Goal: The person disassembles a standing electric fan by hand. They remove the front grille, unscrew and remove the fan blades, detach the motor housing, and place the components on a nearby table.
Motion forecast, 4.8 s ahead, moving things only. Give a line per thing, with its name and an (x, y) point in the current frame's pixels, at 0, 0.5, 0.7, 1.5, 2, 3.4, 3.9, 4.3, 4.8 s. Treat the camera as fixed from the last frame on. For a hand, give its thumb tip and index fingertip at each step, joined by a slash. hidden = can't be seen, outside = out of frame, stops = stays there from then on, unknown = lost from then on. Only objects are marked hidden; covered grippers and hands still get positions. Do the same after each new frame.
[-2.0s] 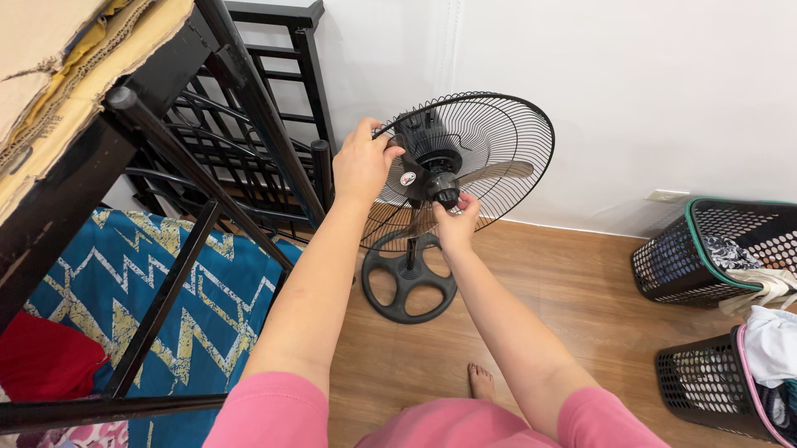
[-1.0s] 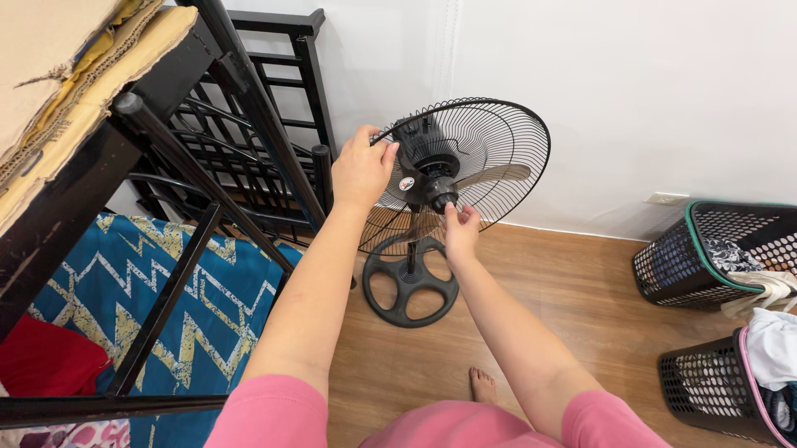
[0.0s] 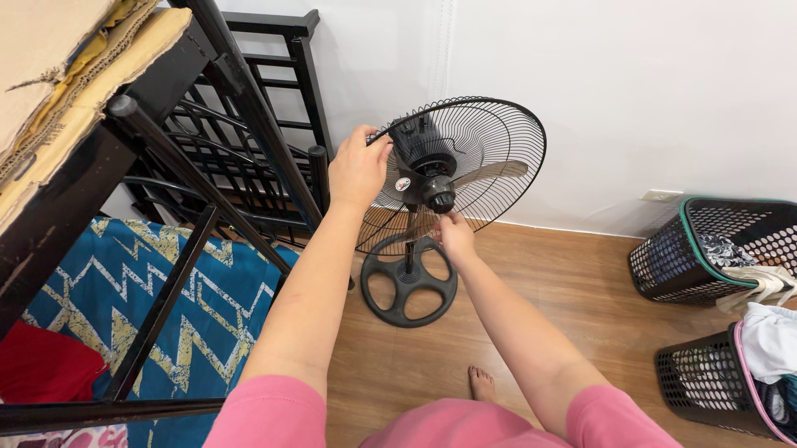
right hand: (442, 217)/(448, 210) (444, 218)/(452, 209) (438, 207)/(459, 201) (454, 202)/(448, 210) (454, 203)/(448, 211) (458, 204)/(443, 221) (452, 204)/(447, 213) stops

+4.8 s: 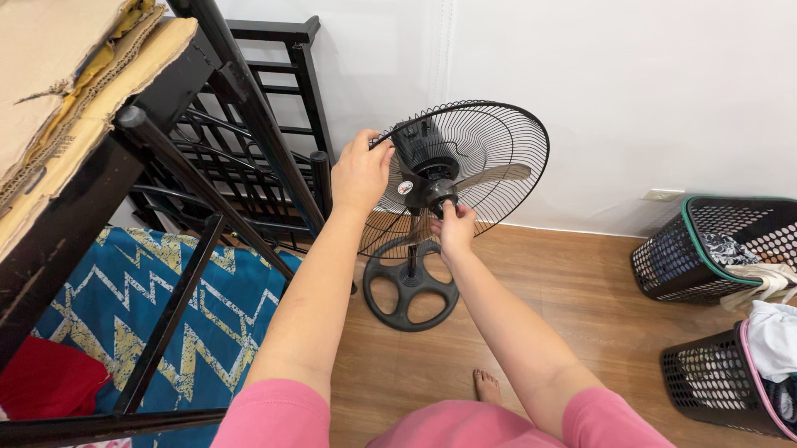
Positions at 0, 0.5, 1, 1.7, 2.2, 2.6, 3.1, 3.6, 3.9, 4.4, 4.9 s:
left hand: (392, 152)/(389, 145) (390, 151)/(389, 144) (387, 154)/(392, 146) (377, 161)/(389, 147) (369, 168)/(363, 164) (365, 172)/(360, 168) stops
right hand: (446, 203)/(455, 205) (450, 203)/(452, 210) (455, 207)/(452, 213) (444, 209)/(461, 208) (452, 209)/(458, 212) (457, 201)/(442, 213) (445, 200)/(439, 215) (469, 204)/(447, 215) (450, 204)/(458, 204) (449, 202)/(454, 210) (456, 197)/(455, 205)

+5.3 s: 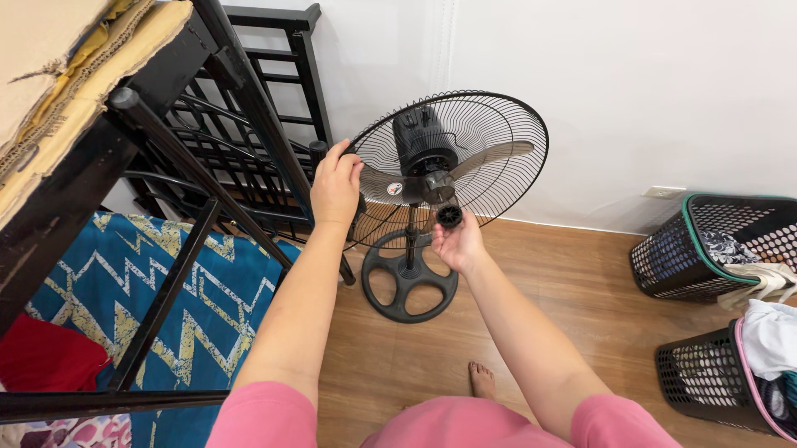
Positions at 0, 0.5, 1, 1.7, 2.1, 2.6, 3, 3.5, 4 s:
black round blade cap: (450, 217) (451, 214) (216, 205) outside outside outside outside hidden hidden
translucent gray three-blade propeller: (437, 185) (437, 203) (437, 203) (437, 203) (437, 203) (437, 203) (437, 203) (437, 203) (436, 188)
left hand: (360, 165)/(356, 162) (351, 174)/(349, 167) (135, 221)/(117, 204) outside outside outside (277, 136)/(272, 134) (386, 141)/(382, 128) (361, 166)/(355, 155)
right hand: (460, 209)/(436, 215) (461, 209)/(432, 209) (228, 171)/(187, 208) outside outside outside (305, 145)/(307, 139) (469, 158)/(470, 157) (435, 199)/(434, 209)

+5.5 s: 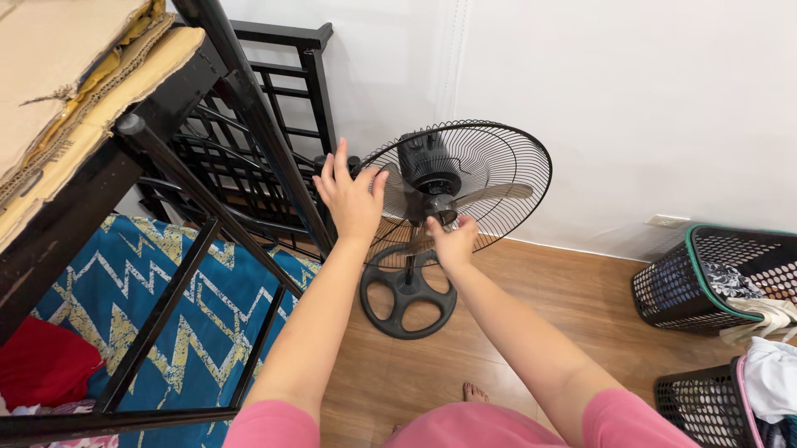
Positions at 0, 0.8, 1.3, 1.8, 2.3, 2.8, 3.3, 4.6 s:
translucent gray three-blade propeller: (441, 209) (440, 226) (448, 247) (419, 248) (400, 276) (372, 324) (305, 390) outside
left hand: (386, 174)/(376, 171) (379, 192)/(373, 170) (372, 200)/(367, 179) (345, 195)/(353, 192) (308, 180)/(321, 178) (195, 206)/(250, 173) (80, 282)/(164, 197) outside
right hand: (430, 217)/(464, 212) (429, 230)/(462, 212) (441, 234)/(468, 230) (452, 212)/(447, 221) (442, 207)/(425, 207) (407, 248)/(396, 238) (332, 348)/(310, 362) outside

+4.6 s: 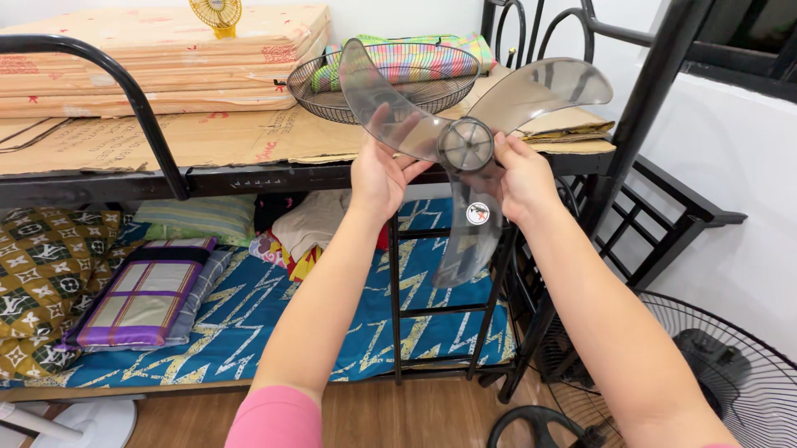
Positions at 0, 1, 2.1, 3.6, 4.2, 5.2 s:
translucent gray three-blade propeller: (467, 144) (381, 67) (375, 86) hidden hidden hidden
black standing fan with rear grille: (706, 377) (706, 377) (706, 377) (666, 349) (677, 360) (685, 368)
left hand: (368, 125)/(386, 107) (390, 131)/(380, 133) (442, 113)/(439, 94) (649, 264)/(676, 266) (684, 283)/(714, 277) (695, 284)/(720, 284)
right hand: (500, 134)/(486, 131) (439, 67)/(441, 62) (456, 96)/(455, 89) (722, 293)/(741, 296) (763, 305)/(765, 321) (720, 412)/(707, 409)

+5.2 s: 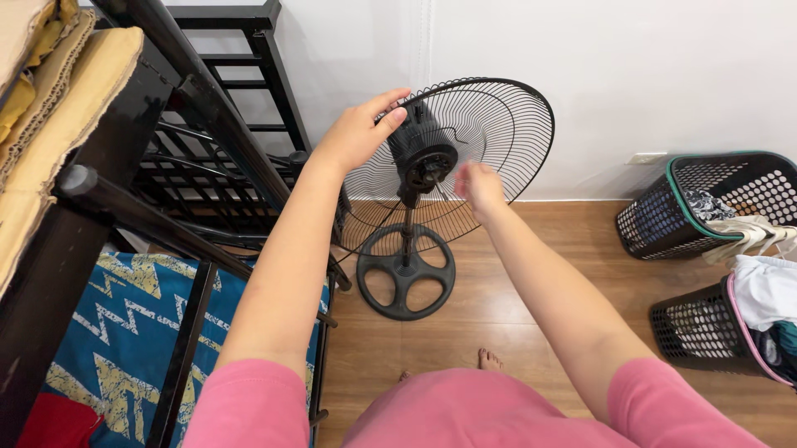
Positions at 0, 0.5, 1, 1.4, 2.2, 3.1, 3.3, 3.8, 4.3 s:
left hand: (404, 112)/(407, 90) (403, 113)/(404, 92) (405, 113)/(407, 93) (405, 115)/(407, 95) (403, 116)/(405, 95) (400, 135)/(401, 95) (363, 128)/(398, 93) stops
right hand: (469, 160)/(461, 165) (427, 164)/(426, 174) (418, 174)/(441, 167) (419, 184)/(444, 169) (433, 160)/(427, 177) (434, 163)/(429, 179) (432, 164)/(427, 178) (422, 172)/(443, 171) (441, 166)/(435, 181)

